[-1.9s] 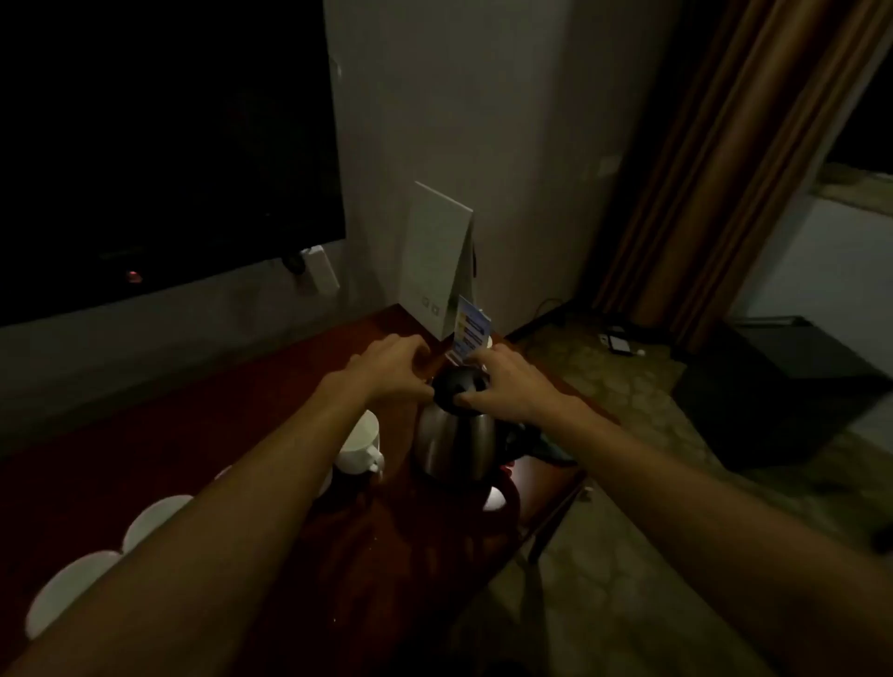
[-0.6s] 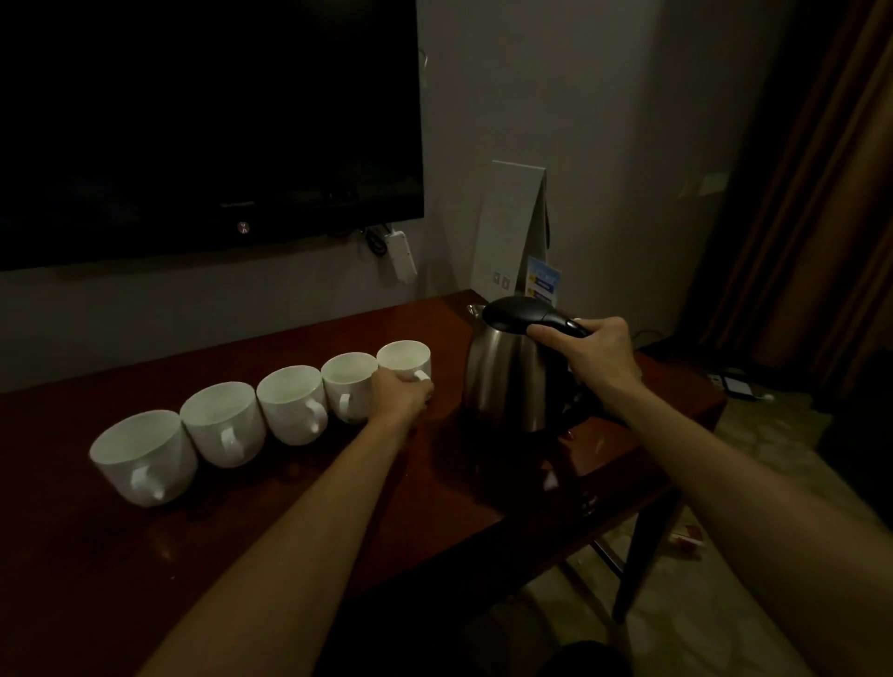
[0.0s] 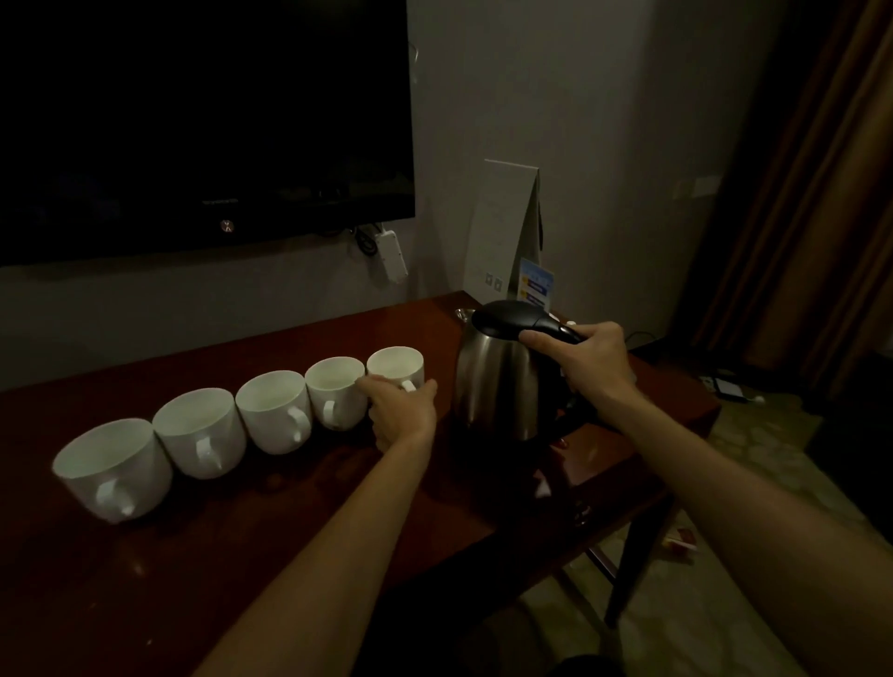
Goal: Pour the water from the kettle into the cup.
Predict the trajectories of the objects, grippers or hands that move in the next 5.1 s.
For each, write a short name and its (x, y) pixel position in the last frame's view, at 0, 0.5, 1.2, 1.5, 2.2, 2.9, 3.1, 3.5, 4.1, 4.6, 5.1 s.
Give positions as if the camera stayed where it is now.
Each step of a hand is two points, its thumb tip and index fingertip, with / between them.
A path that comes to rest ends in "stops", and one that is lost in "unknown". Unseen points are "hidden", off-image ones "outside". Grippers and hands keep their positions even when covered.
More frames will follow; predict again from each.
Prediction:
stainless steel electric kettle: (509, 374) (508, 388) (521, 413) (523, 415) (523, 417) (516, 414) stops
white ceramic cup: (396, 373) (407, 406) (403, 430) (402, 432) (401, 432) (408, 426) stops
left hand: (431, 383)/(383, 379) (433, 402)/(392, 392) (413, 441)/(394, 406) (414, 443)/(392, 403) (411, 444)/(394, 400) (412, 436)/(397, 394) stops
right hand: (528, 338)/(537, 338) (531, 347)/(539, 348) (537, 351)/(544, 346) (531, 351)/(542, 349) (530, 347)/(521, 317) (519, 346)/(508, 322) stops

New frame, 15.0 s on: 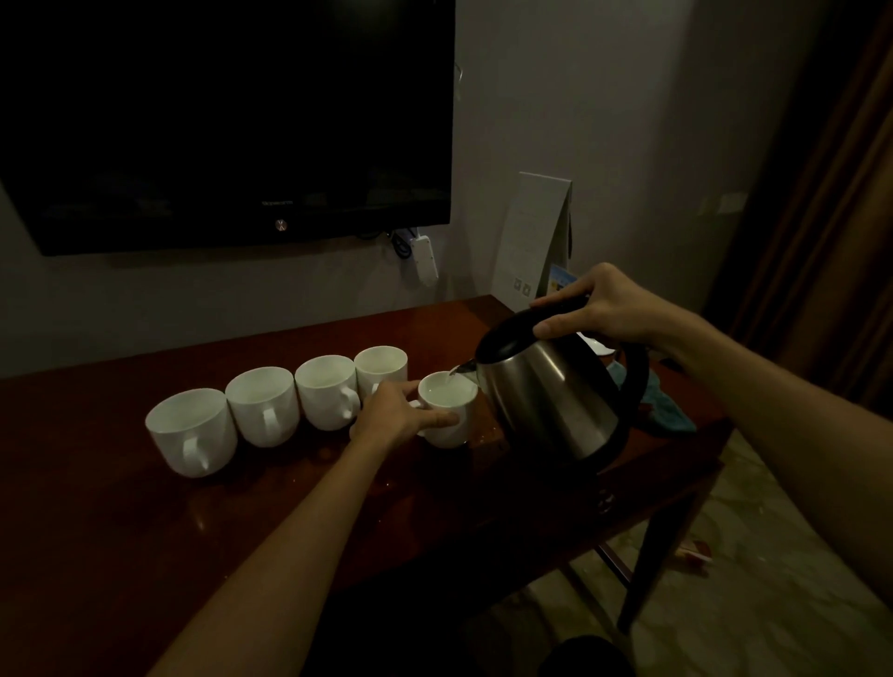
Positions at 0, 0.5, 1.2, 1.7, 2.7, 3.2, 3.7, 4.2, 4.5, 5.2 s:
white ceramic cup: (446, 408) (446, 408) (446, 408) (447, 409) (447, 407) (451, 396) (444, 373) (444, 369) stops
left hand: (454, 418)/(434, 386) (454, 417)/(434, 388) (455, 418)/(434, 389) (456, 418)/(433, 388) (457, 416)/(434, 390) (469, 395)/(435, 395) (467, 376)/(430, 376) (466, 373)/(428, 369) (463, 372)/(426, 368) (461, 363)/(420, 367)
right hand: (543, 327)/(533, 314) (542, 326)/(531, 314) (543, 326)/(533, 314) (548, 327)/(537, 315) (554, 329)/(543, 311) (577, 364)/(587, 325) (578, 362)/(588, 326) (573, 356)/(589, 325) stops

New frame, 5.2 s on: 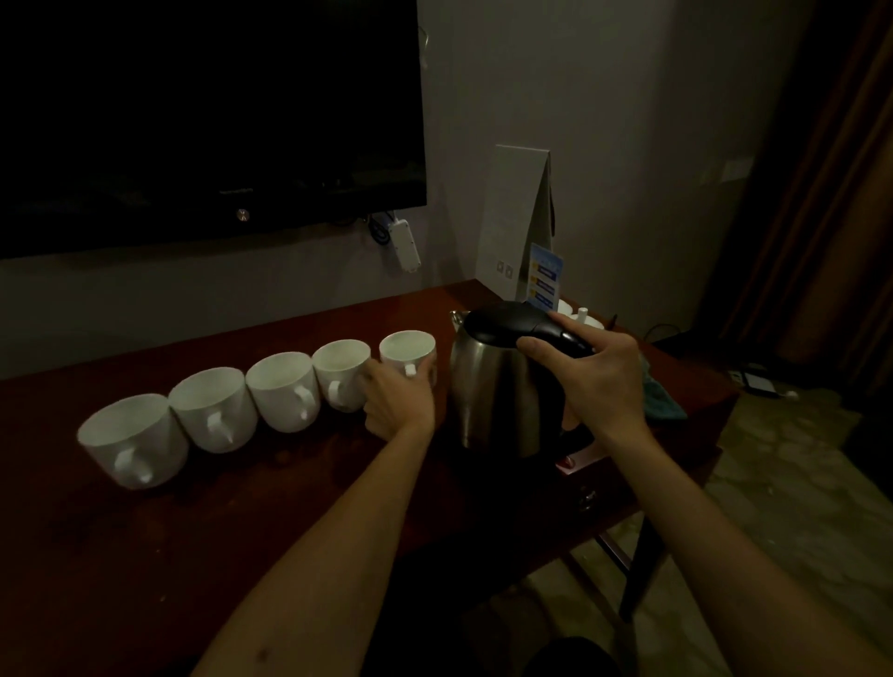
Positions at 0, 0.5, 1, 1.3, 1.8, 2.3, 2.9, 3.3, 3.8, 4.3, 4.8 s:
stainless steel electric kettle: (512, 384) (513, 389) (511, 388) (510, 389) (504, 412) (482, 411) (480, 407) stops
white ceramic cup: (342, 374) (342, 374) (344, 376) (355, 386) (376, 426) stops
left hand: (423, 356)/(381, 362) (365, 388)/(315, 376) (370, 388)/(323, 384) (385, 398)/(326, 390) (378, 449)/(355, 411) (362, 455)/(349, 417) stops
right hand: (528, 341)/(553, 307) (527, 342)/(549, 309) (527, 344)/(549, 309) (527, 344)/(550, 308) (530, 357)/(531, 320) (485, 337)/(475, 307) (469, 331)/(458, 314) (458, 328)/(451, 314) stops

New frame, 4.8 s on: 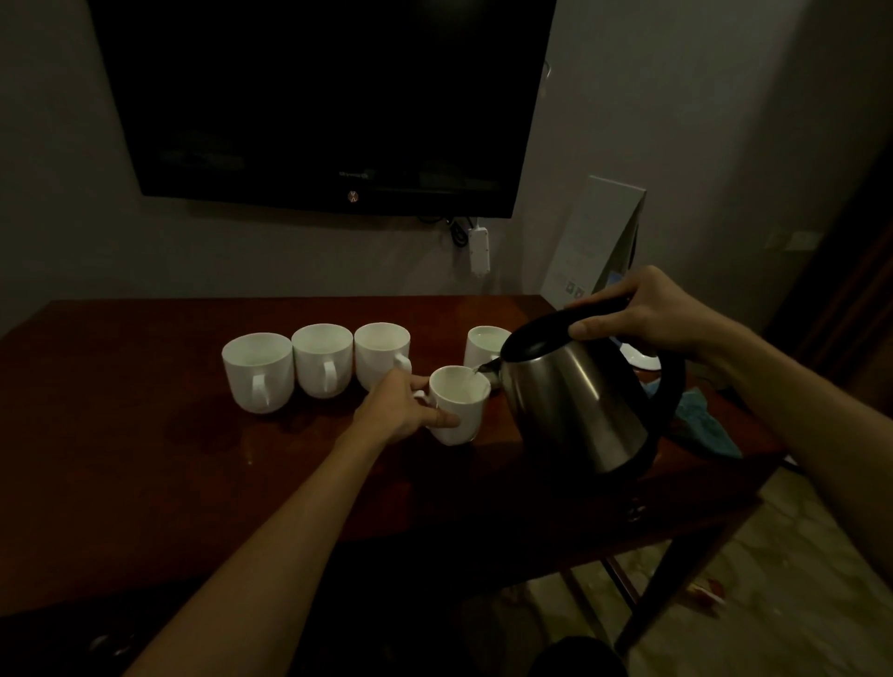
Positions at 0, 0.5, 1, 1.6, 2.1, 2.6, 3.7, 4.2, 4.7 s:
right hand: (583, 326)/(572, 315) (580, 326)/(569, 314) (577, 326)/(566, 314) (580, 326)/(568, 315) (577, 325)/(565, 315) (571, 326)/(559, 314) stops

